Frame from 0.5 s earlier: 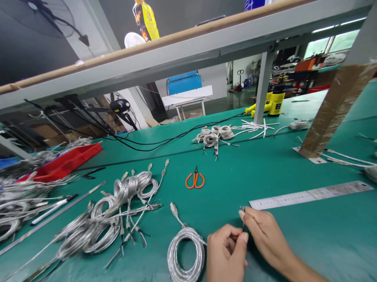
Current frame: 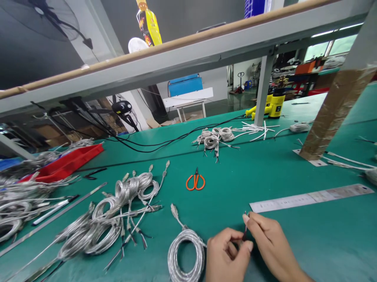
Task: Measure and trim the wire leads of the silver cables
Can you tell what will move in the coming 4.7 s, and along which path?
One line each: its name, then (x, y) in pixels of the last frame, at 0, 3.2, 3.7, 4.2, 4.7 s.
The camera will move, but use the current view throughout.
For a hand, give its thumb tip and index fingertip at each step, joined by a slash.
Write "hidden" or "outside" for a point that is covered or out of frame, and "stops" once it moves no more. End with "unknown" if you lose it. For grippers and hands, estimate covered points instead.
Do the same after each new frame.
coiled silver cable: (186, 256) (178, 257) (181, 253) (182, 248) (184, 250)
left hand: (247, 244)/(248, 243) (230, 223)/(230, 225) (226, 203)/(230, 206) (231, 208)/(235, 213) (239, 218)/(241, 227)

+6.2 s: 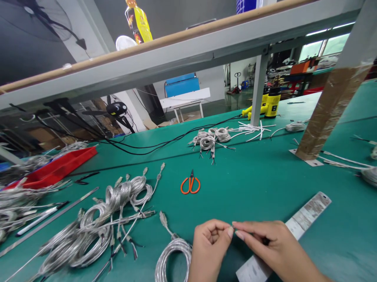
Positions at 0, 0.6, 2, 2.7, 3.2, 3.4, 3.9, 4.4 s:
steel ruler: (289, 233) (288, 233) (294, 212) (283, 226) (297, 203) (288, 194) (283, 197) (286, 194)
left hand: (237, 226)/(235, 235) (237, 230)/(237, 239) (237, 233)/(243, 249) (235, 231)/(239, 242) (239, 231)/(245, 241) (237, 224)/(242, 232) (240, 226)/(243, 234) (241, 226)/(244, 237)
right hand: (237, 233)/(228, 225) (238, 231)/(235, 234) (245, 215)/(249, 223) (243, 232)/(233, 231) (242, 202)/(245, 208) (238, 195)/(252, 208) stops

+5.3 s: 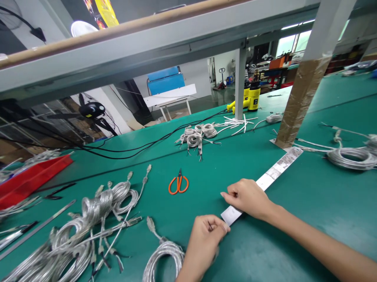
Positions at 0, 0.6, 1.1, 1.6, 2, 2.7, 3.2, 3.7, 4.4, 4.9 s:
steel ruler: (265, 183) (264, 184) (264, 185) (265, 186) (265, 186) (249, 197) (249, 198) (249, 198) (248, 199) (263, 184)
left hand: (227, 225)/(231, 233) (229, 226)/(233, 235) (227, 225)/(233, 233) (226, 229)/(232, 236) (227, 228)/(231, 235) (217, 210)/(220, 215) (218, 211)/(219, 218) (215, 209)/(217, 214) (213, 209)/(217, 215) (226, 223)/(229, 231)
right hand: (224, 192)/(239, 203) (224, 193)/(240, 201) (225, 192)/(241, 202) (225, 193)/(240, 204) (225, 193)/(240, 206) (225, 209)/(216, 210) (224, 210)/(218, 213) (223, 209)/(216, 209) (222, 209)/(212, 205) (225, 190)/(218, 185)

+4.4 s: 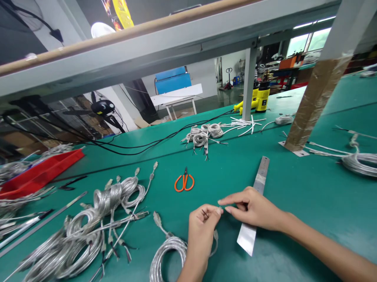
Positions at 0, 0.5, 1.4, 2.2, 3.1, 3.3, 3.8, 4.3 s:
coiled silver cable: (169, 261) (170, 260) (170, 260) (171, 261) (171, 260) (171, 260) (168, 263) (165, 270)
steel ruler: (256, 201) (272, 186) (278, 183) (279, 184) (276, 184) (275, 185) (278, 188) (278, 190)
left hand: (220, 208)/(223, 214) (232, 223)/(236, 231) (234, 223)/(236, 233) (239, 230)/(230, 233) (236, 230)/(237, 240) (236, 229)/(236, 239) (233, 228)/(228, 225) (225, 222)/(220, 222)
right hand: (229, 209)/(218, 204) (232, 190)/(225, 184) (232, 191)/(225, 186) (235, 188)/(228, 187) (233, 192)/(226, 191) (233, 192)/(226, 193) (235, 192)/(230, 193) (219, 210)/(220, 227)

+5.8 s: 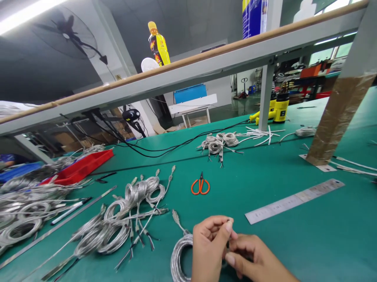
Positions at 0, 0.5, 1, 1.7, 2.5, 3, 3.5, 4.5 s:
coiled silver cable: (184, 259) (185, 258) (185, 258) (185, 259) (188, 248) stops
orange-handled scissors: (201, 185) (201, 185) (201, 185) (201, 185) (253, 223) (254, 235) stops
left hand: (232, 219)/(233, 222) (232, 221)/(234, 221) (231, 221)/(234, 223) (228, 215)/(232, 220) (236, 210)/(240, 217) (233, 209)/(236, 214) stops
right hand: (225, 254)/(230, 272) (224, 254)/(225, 272) (223, 258)/(224, 273) (198, 189)/(198, 188) (245, 222)/(250, 229) (239, 236)/(256, 236) (240, 236)/(260, 238) (240, 233)/(260, 239)

